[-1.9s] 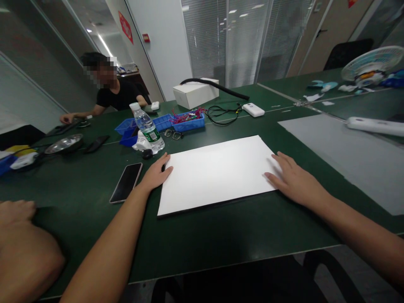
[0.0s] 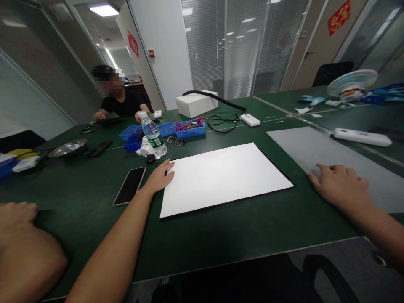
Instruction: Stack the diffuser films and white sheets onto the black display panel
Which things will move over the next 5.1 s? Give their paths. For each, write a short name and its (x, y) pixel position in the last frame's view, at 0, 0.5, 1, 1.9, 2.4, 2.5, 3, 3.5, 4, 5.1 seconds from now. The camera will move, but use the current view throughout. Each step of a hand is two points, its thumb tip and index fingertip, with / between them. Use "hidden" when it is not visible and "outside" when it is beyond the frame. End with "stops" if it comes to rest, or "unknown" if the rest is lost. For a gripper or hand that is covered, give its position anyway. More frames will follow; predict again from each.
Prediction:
black display panel: (226, 204) (226, 204) (226, 204) (226, 204) (226, 204) (226, 204) (226, 204) (226, 204) hidden (231, 171)
white sheet: (221, 178) (221, 178) (221, 178) (221, 178) (221, 178) (221, 178) (221, 178) (221, 178) (224, 172) (231, 158)
translucent diffuser film: (335, 158) (327, 158) (277, 146) (226, 168) (221, 174) (221, 174) (224, 173) (223, 173) (225, 169) (231, 157)
right hand: (309, 172)/(318, 168) (308, 172)/(317, 168) (295, 159)/(298, 160) (250, 194)/(238, 182) (251, 198)/(239, 185) (250, 198)/(239, 186) (249, 202)/(234, 184) (245, 199)/(232, 184) (251, 195)/(243, 196) (271, 168)/(264, 164)

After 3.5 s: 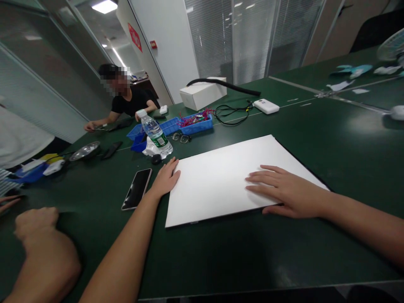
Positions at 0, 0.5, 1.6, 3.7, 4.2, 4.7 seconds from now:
black display panel: (227, 215) hidden (242, 187) hidden hidden (293, 178)
white sheet: (234, 177) (235, 175) (243, 160) hidden hidden (363, 132)
translucent diffuser film: (234, 177) (236, 174) (244, 160) hidden hidden hidden
left hand: (180, 171)/(180, 161) (180, 171)/(180, 161) (187, 176)/(188, 164) (187, 170)/(187, 160) (186, 170)/(186, 160) (173, 159)/(180, 157)
right hand: (264, 210)/(246, 190) (272, 210)/(261, 211) (301, 173)/(293, 172) unknown

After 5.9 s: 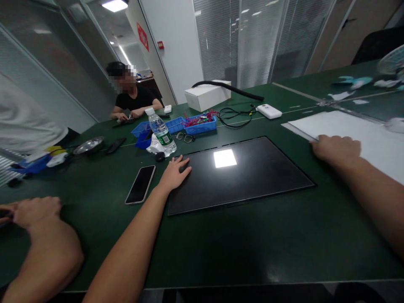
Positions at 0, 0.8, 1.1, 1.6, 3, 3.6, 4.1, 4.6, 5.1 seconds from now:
white sheet: (366, 143) (366, 143) (366, 143) (366, 143) (366, 143) (375, 142) (336, 146) (284, 160) (257, 168)
translucent diffuser film: (357, 143) (334, 148) (275, 162) (250, 168) (235, 173) stops
left hand: (190, 168)/(189, 160) (188, 168)/(188, 160) (182, 161)/(186, 158) (187, 170)/(187, 157) (184, 170)/(186, 158) (185, 169)/(188, 162) stops
right hand: (310, 142)/(319, 143) (301, 136)/(304, 133) (254, 179)/(242, 175) (249, 200)/(232, 191) (299, 140)/(314, 129) (316, 144)/(314, 142) (282, 149)/(286, 152) unknown

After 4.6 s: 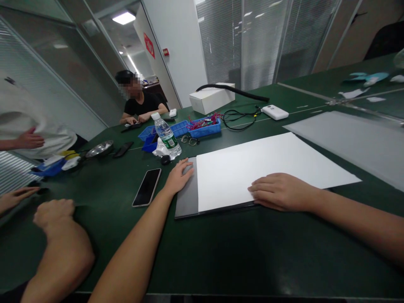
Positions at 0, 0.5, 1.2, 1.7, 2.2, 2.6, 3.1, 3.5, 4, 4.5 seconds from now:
white sheet: (293, 164) (263, 171) (242, 175) (242, 175) (242, 175) (242, 175) (242, 175) hidden hidden hidden
translucent diffuser film: (357, 143) (357, 143) (357, 143) (357, 143) (383, 150) (348, 157) (262, 173) (248, 175) (239, 176) (241, 176)

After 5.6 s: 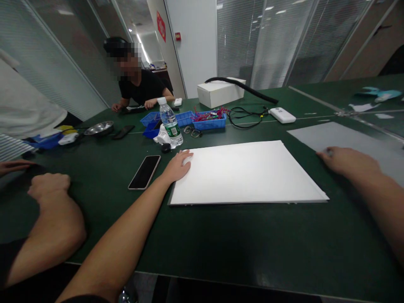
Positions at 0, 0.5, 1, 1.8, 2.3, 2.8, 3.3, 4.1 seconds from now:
translucent diffuser film: (357, 151) (343, 162) (264, 173) (245, 175) (244, 176) (243, 175) (241, 175) (240, 175)
right hand: (319, 152)/(329, 155) (302, 153)/(307, 161) (254, 195)/(250, 186) (272, 165)/(280, 165) (285, 157)/(297, 152) (276, 162)/(283, 152) (273, 164)/(276, 156) (274, 164)/(271, 155)

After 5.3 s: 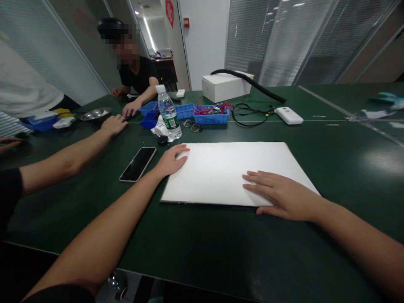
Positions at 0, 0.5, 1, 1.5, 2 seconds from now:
right hand: (257, 211)/(242, 187) (251, 209)/(238, 181) (251, 207)/(239, 185) (251, 205)/(239, 189) (260, 208)/(245, 204)

